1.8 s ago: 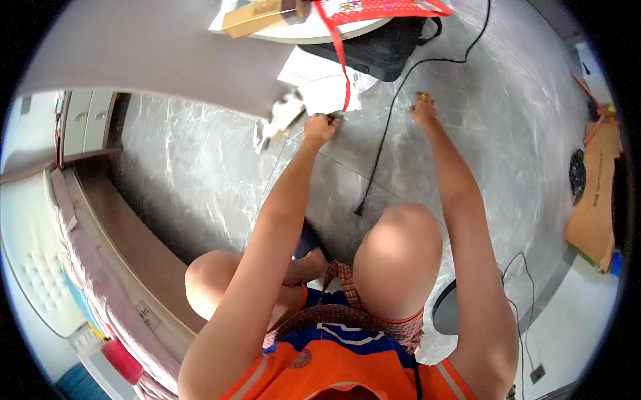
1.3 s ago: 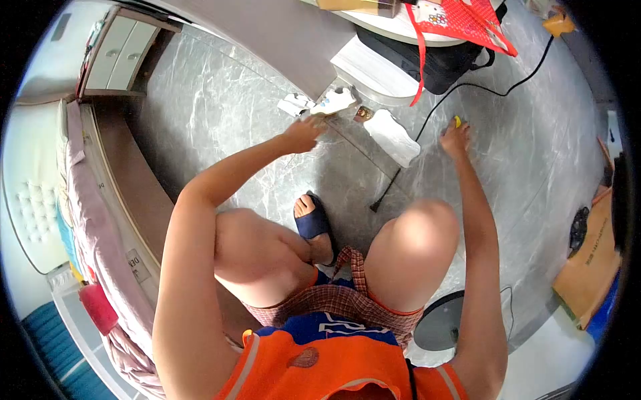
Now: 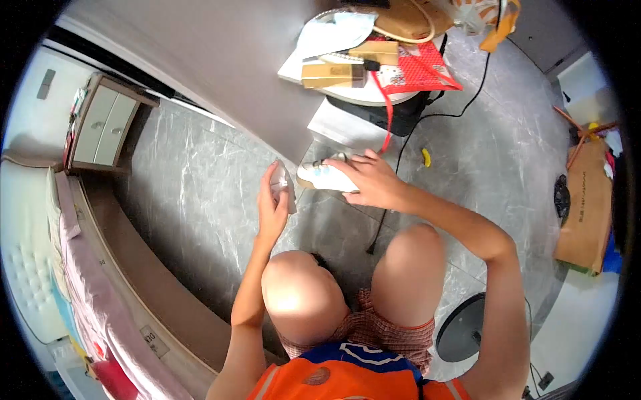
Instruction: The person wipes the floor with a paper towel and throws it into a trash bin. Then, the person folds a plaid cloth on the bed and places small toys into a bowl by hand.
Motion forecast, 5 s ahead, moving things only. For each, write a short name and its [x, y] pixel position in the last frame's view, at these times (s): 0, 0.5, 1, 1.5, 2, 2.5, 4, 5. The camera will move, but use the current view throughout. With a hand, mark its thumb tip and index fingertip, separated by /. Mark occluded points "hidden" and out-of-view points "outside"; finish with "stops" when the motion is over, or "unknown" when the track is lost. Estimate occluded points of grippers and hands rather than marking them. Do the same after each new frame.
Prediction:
yellow toy banana: [427, 157] [427, 157] [427, 157] [427, 157] [427, 157] [427, 157] hidden [440, 19]
small white sneaker: [327, 176] [347, 123] [341, 123] stops
crumpled white paper: [282, 186] [314, 149] [335, 151] [382, 166] [438, 35] hidden hidden hidden
white paper towel sheet: [375, 187] [375, 187] [375, 187] [375, 187] [375, 187] [375, 187] [470, 168] outside
brown snack packet: [345, 173] [345, 173] [345, 173] [345, 173] [345, 173] [345, 173] [356, 185] [316, 165]
left hand: [282, 191]/[276, 167] [320, 138]/[320, 129] [342, 152]/[326, 123] [376, 168]/[378, 152] [376, 164]/[381, 159] unknown
right hand: [349, 193]/[330, 159] [353, 140]/[341, 124] [357, 160]/[349, 145] [393, 174]/[391, 171] [464, 44]/[459, 45] unknown

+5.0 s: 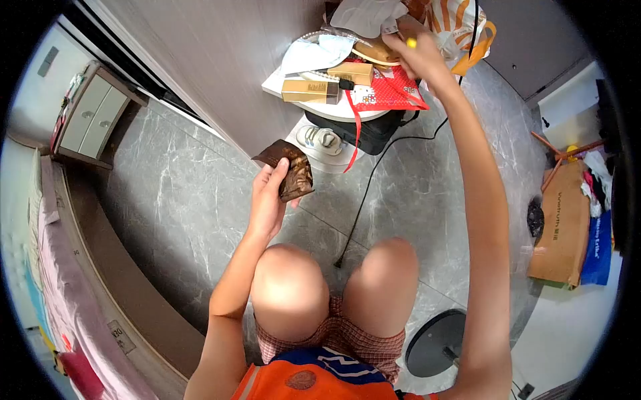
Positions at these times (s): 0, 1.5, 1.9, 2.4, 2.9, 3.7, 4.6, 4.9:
brown snack packet: [287, 169] hidden hidden outside outside hidden hidden hidden

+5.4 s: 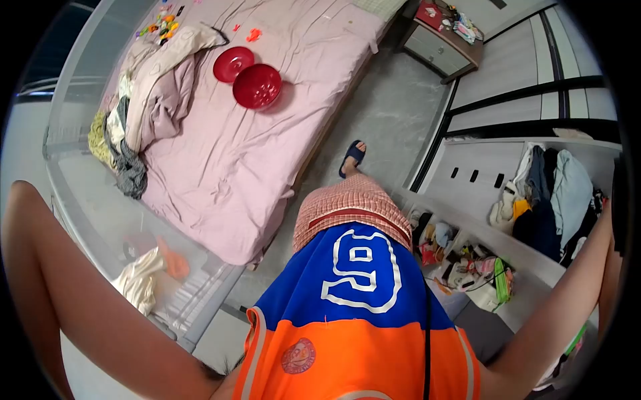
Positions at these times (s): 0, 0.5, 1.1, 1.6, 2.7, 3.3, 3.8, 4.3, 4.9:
yellow toy banana: hidden hidden [374, 27] hidden hidden hidden hidden hidden [185, 386]
white floss pick: hidden hidden [335, 20] hidden [299, 80] [277, 320] [251, 384] outside [190, 389]
white floss pick: hidden hidden outside [322, 8] [304, 64] [281, 341] outside outside outside
right hand: [534, 90]/[528, 51] outside [358, 14]/[356, 16] [326, 18]/[329, 17] [313, 71]/[310, 72] [285, 317]/[280, 319] [249, 383]/[250, 379] outside [189, 391]/[192, 390]

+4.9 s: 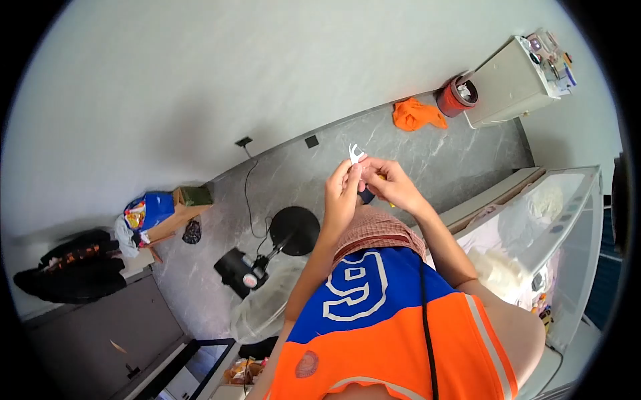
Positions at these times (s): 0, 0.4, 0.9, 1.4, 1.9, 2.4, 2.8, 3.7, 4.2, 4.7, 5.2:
yellow toy banana: [392, 205] [472, 115] [497, 78] [488, 86] [505, 90] [530, 88] [528, 119] [404, 302] [396, 375] outside [431, 391]
white floss pick: [356, 155] [459, 83] [498, 69] [489, 80] hidden hidden hidden hidden hidden hidden hidden
white floss pick: [356, 155] [471, 70] [507, 59] [497, 73] hidden hidden hidden hidden hidden hidden hidden
left hand: [360, 165]/[366, 157] [462, 82]/[464, 87] [495, 63]/[494, 67] [487, 63]/[485, 64] [511, 67]/[509, 69] [525, 88]/[523, 91] [526, 120]/[523, 123] [401, 302]/[403, 312] [430, 370]/[436, 379] outside [432, 391]/[437, 389]
right hand: [364, 173]/[355, 176] [462, 89]/[456, 89] [498, 69]/[495, 68] [491, 79]/[488, 80] [504, 82]/[501, 81] [531, 86]/[532, 83] [524, 128]/[528, 135] [393, 298]/[395, 309] [396, 375]/[397, 376] outside [432, 384]/[434, 380]

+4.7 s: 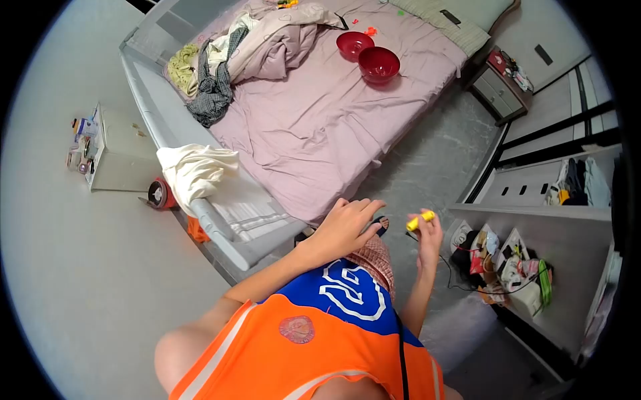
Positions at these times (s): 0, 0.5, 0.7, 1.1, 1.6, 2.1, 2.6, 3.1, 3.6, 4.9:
yellow toy banana: [421, 220] [364, 140] [334, 129] [338, 115] [352, 98] stops
black and white plaid cloth: [211, 92] [211, 92] [211, 92] [211, 92] [212, 82] [228, 57] [295, 26] [315, 27] [314, 16] [314, 57]
left hand: [376, 227]/[381, 205] [357, 141]/[353, 131] [317, 121]/[311, 117] [261, 108]/[257, 110] [214, 104]/[204, 105] [264, 83]/[255, 79] [350, 92]/[342, 83] [285, 57]/[297, 55] [378, 82]/[372, 89] [319, 72]/[316, 73]
right hand: [419, 216]/[419, 208] [357, 137]/[353, 136] [330, 124]/[327, 124] [336, 116]/[337, 113] [349, 101]/[347, 95] [299, 84]/[301, 82] [307, 47]/[302, 53] [389, 96]/[386, 93] [318, 41]/[314, 52] [384, 82]/[376, 83]

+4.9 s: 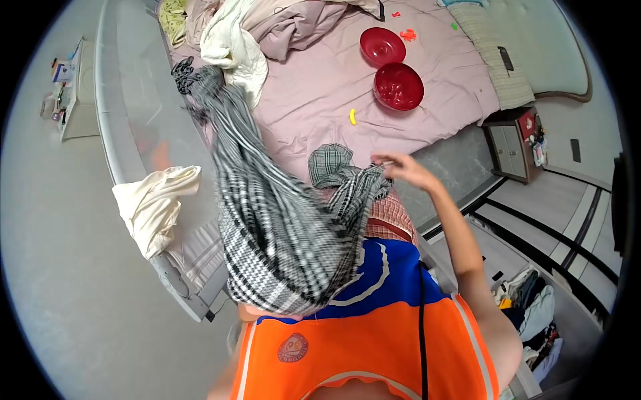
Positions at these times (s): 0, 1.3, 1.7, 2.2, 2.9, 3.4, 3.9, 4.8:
yellow toy banana: [353, 117] [353, 117] [353, 117] [380, 81] [437, 70] [440, 75] stops
black and white plaid cloth: [280, 220] [368, 72] [352, 71] [359, 65] [411, 42] [409, 41] [388, 60] [307, 146]
deep red bowl: [399, 87] [444, 63] stops
left hand: [285, 232]/[285, 208] [354, 93]/[346, 95] [345, 98]/[335, 98] [364, 92]/[357, 92] [420, 72]/[416, 73] [421, 77]/[417, 73] [401, 102]/[395, 97] [353, 144]/[346, 122]
right hand: [385, 165]/[377, 155] [450, 86]/[450, 89] [363, 101]/[363, 98] [381, 80]/[383, 77] [437, 67]/[438, 68] [439, 63]/[441, 61] [418, 90]/[407, 76] [412, 185]/[412, 126]

